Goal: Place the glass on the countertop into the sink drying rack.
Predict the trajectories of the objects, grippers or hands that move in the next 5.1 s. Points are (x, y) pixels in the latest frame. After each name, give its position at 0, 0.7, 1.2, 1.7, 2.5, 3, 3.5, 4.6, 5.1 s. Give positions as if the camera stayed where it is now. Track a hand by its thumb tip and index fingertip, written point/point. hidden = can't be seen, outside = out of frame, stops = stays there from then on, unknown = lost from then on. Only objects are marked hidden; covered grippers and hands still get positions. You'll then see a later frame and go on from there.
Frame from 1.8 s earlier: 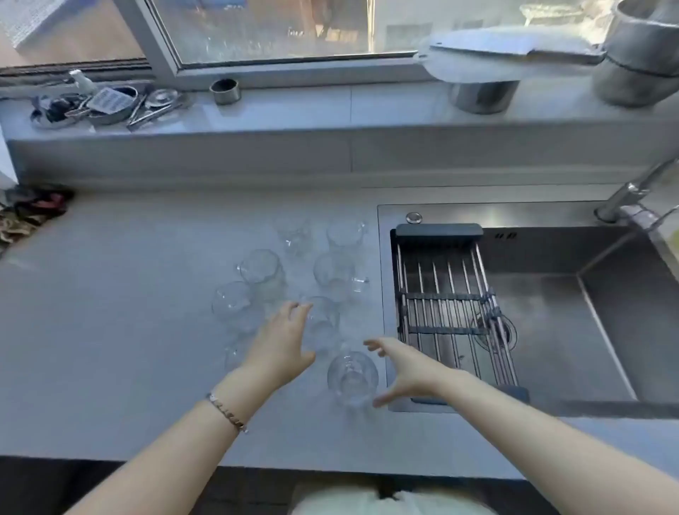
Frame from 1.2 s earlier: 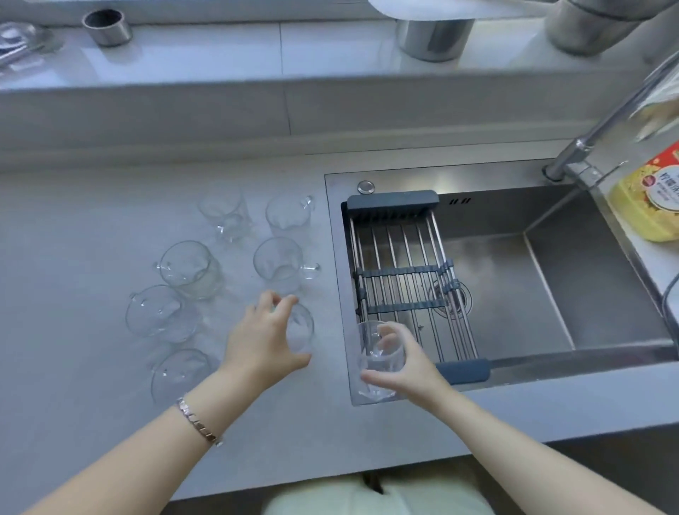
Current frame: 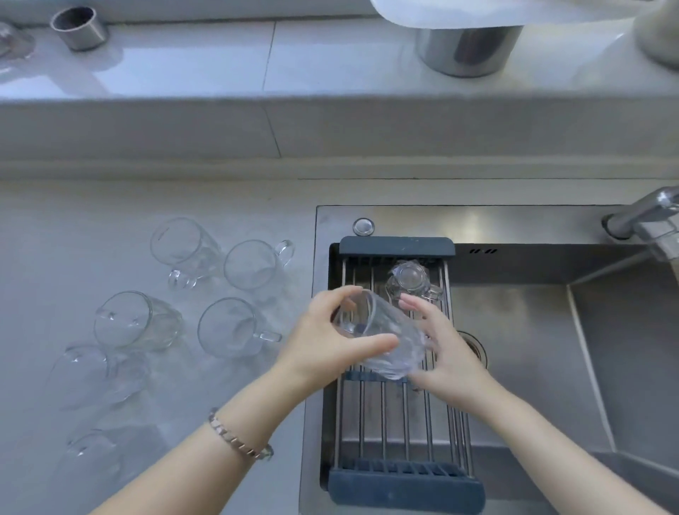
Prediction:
clear faceted glass mug: (380, 333) (368, 294) (366, 276) (378, 278) stops
glass mug with frosted base: (256, 270) (256, 270) (256, 270) (256, 270) (390, 348) (364, 329) (360, 333) (369, 324) (367, 320)
glass mug with frosted base: (232, 329) (232, 329) (232, 329) (238, 323) (251, 329) (248, 355) (385, 374) (424, 350) (428, 349)
left hand: (400, 340)/(376, 284) (340, 342)/(344, 316) (336, 344)/(343, 315) (264, 337)/(225, 276) (271, 347)/(239, 295) (270, 376)/(234, 314) (371, 341)/(371, 342) (349, 333)/(365, 296) (160, 339)/(124, 281)
right hand: (386, 367)/(394, 298) (360, 313)/(380, 271) (368, 291)/(371, 252) (297, 298)/(300, 248) (382, 380)/(394, 327) (350, 317)/(391, 315) (372, 417)/(399, 360) (405, 345)/(445, 334) (222, 315)/(242, 271)

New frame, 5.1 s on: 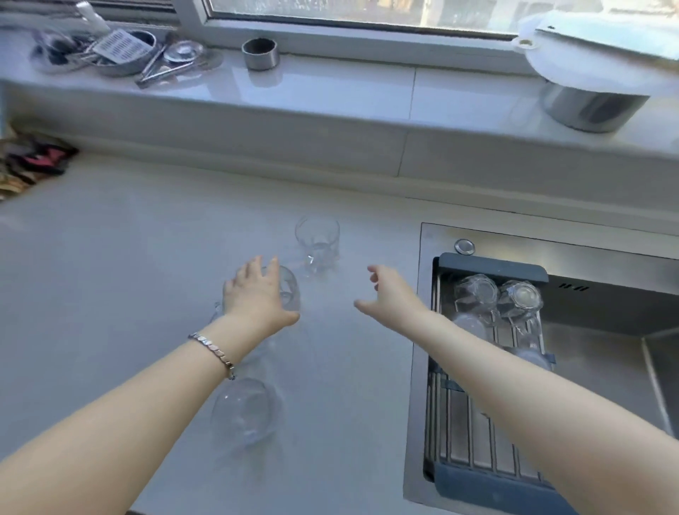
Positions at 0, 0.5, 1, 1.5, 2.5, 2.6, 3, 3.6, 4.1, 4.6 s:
glass mug with frosted base: (468, 328) (468, 328) (468, 328) (468, 328) (478, 339) (470, 333) (471, 336) (465, 331) stops
clear glass mug with ornate handle: (317, 241) (327, 246) (523, 430) (478, 382) (528, 389) stops
greenish clear glass mug: (278, 291) (279, 288) (370, 334) (418, 397) (572, 423) (550, 404) (541, 407) (568, 415) (609, 403) (582, 410)
left hand: (299, 310)/(274, 257) (288, 307)/(275, 261) (388, 364)/(368, 303) (436, 430)/(413, 356) (478, 350)/(487, 317) (464, 347)/(482, 315) (448, 339)/(492, 325) (522, 363)/(540, 337) (514, 382)/(541, 351) (505, 355)/(537, 333)
right hand: (353, 300)/(368, 266) (309, 267)/(338, 234) (507, 419)/(513, 410) (466, 390)/(486, 366) (542, 424)/(567, 393) (531, 411)/(537, 380) (519, 418)/(537, 380) (558, 423)/(563, 389) (610, 429)/(592, 380) (572, 438)/(578, 382)

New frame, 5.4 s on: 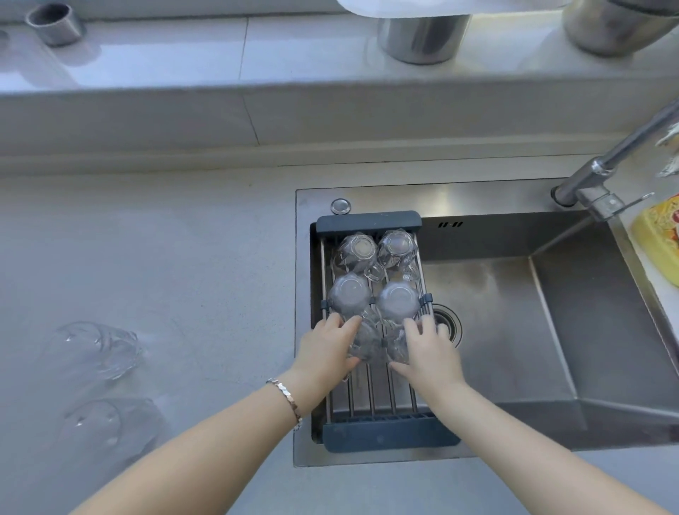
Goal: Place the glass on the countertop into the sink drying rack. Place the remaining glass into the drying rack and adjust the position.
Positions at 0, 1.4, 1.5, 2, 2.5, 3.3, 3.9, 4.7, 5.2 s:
clear glass mug with scalloped base: (109, 430) (163, 429) (219, 425) (379, 396) (357, 392) (366, 399) (355, 386) stops
clear patterned glass mug: (95, 353) (122, 353) (154, 361) (285, 394) (280, 407) (433, 402) (406, 390) (397, 393) (392, 390)
left hand: (361, 351)/(359, 307) (130, 384)/(100, 327) (160, 393)/(136, 326) (296, 428)/(276, 352) (297, 442)/(272, 369) (407, 399)/(387, 374) (372, 406)/(361, 375) (366, 415)/(359, 364) (367, 415)/(359, 364)
right hand: (391, 360)/(404, 325) (166, 468)/(186, 395) (224, 466)/(234, 399) (373, 419)/(371, 360) (345, 414)/(351, 364) (433, 446)/(461, 393) (420, 461)/(397, 394) (422, 462)/(381, 414) (407, 455)/(391, 407)

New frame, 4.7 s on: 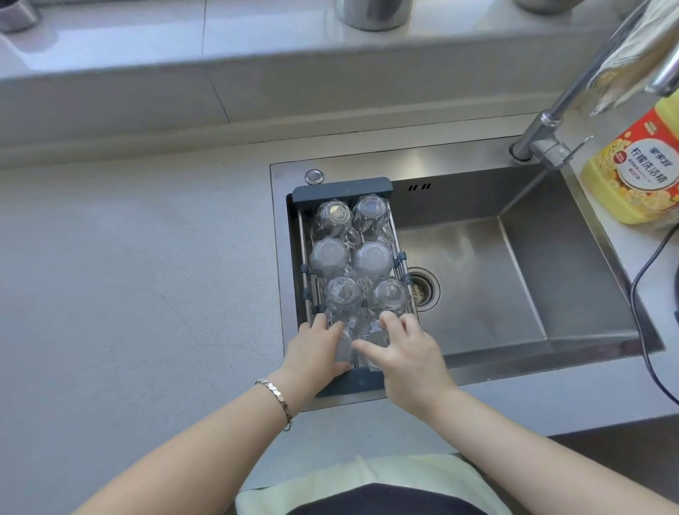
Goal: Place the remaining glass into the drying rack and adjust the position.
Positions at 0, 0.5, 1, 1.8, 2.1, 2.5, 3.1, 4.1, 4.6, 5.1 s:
clear faceted glass mug: (370, 213) (370, 213) (370, 213) (370, 207) (383, 198) (361, 203) (357, 213) stops
glass mug with frosted base: (373, 260) (373, 260) (373, 260) (373, 260) (373, 260) (373, 260) (373, 260) (364, 250) (386, 234) (363, 248)
left hand: (351, 361)/(342, 318) (353, 361)/(342, 319) (318, 247)/(315, 229) (330, 231)/(328, 203) (332, 228)/(309, 208) (340, 227)/(317, 210) (330, 234)/(315, 203) (317, 261)/(339, 232) (332, 270)/(328, 232) (343, 263)/(319, 238)
right hand: (403, 391)/(364, 355) (391, 392)/(375, 353) (388, 238)/(382, 227) (356, 221)/(376, 193) (382, 221)/(383, 179) (376, 213)/(345, 187) (347, 227)/(368, 196) (348, 261)/(368, 229) (377, 246)/(392, 207) (351, 263)/(365, 227)

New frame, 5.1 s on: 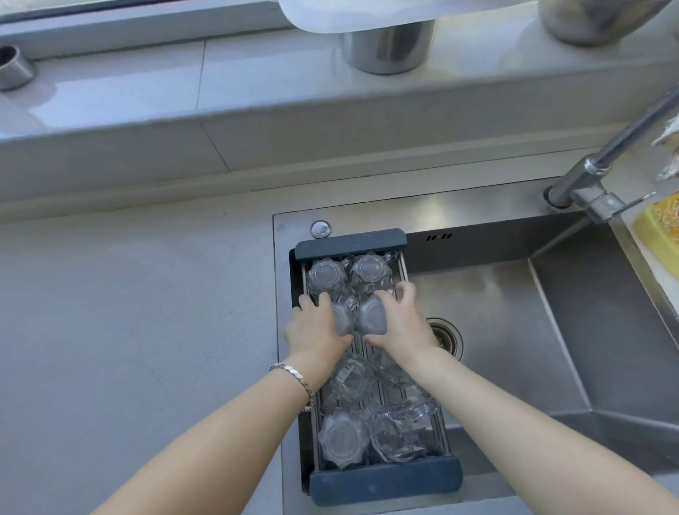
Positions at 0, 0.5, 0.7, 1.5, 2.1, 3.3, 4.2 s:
greenish clear glass mug: (390, 366) (390, 366) (397, 362) (430, 371) (415, 376) (389, 368) (386, 369)
clear glass mug with scalloped base: (344, 436) (344, 436) (344, 436) (344, 436) (344, 436) (344, 436) (349, 421)
left hand: (351, 333)/(324, 302) (340, 338)/(330, 288) (324, 344)/(326, 296) (307, 393)/(355, 373) (353, 387)/(315, 357) (355, 384)/(338, 341) (363, 443)/(341, 396)
right hand: (360, 335)/(376, 290) (365, 333)/(394, 297) (383, 358)/(415, 316) (455, 403)/(416, 350) (451, 379)/(392, 355) (374, 386)/(395, 339) (393, 451)/(404, 400)

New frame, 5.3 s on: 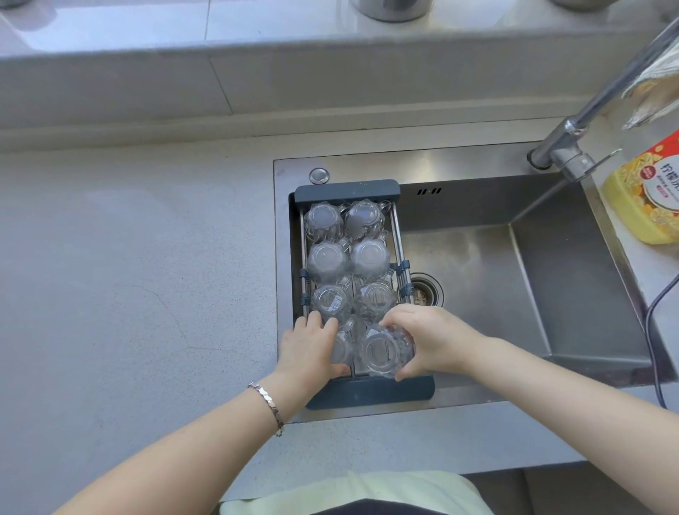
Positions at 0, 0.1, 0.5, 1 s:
right hand: (392, 374)/(378, 323) (396, 376)/(373, 329) (411, 349)/(370, 326) (360, 362)/(384, 319)

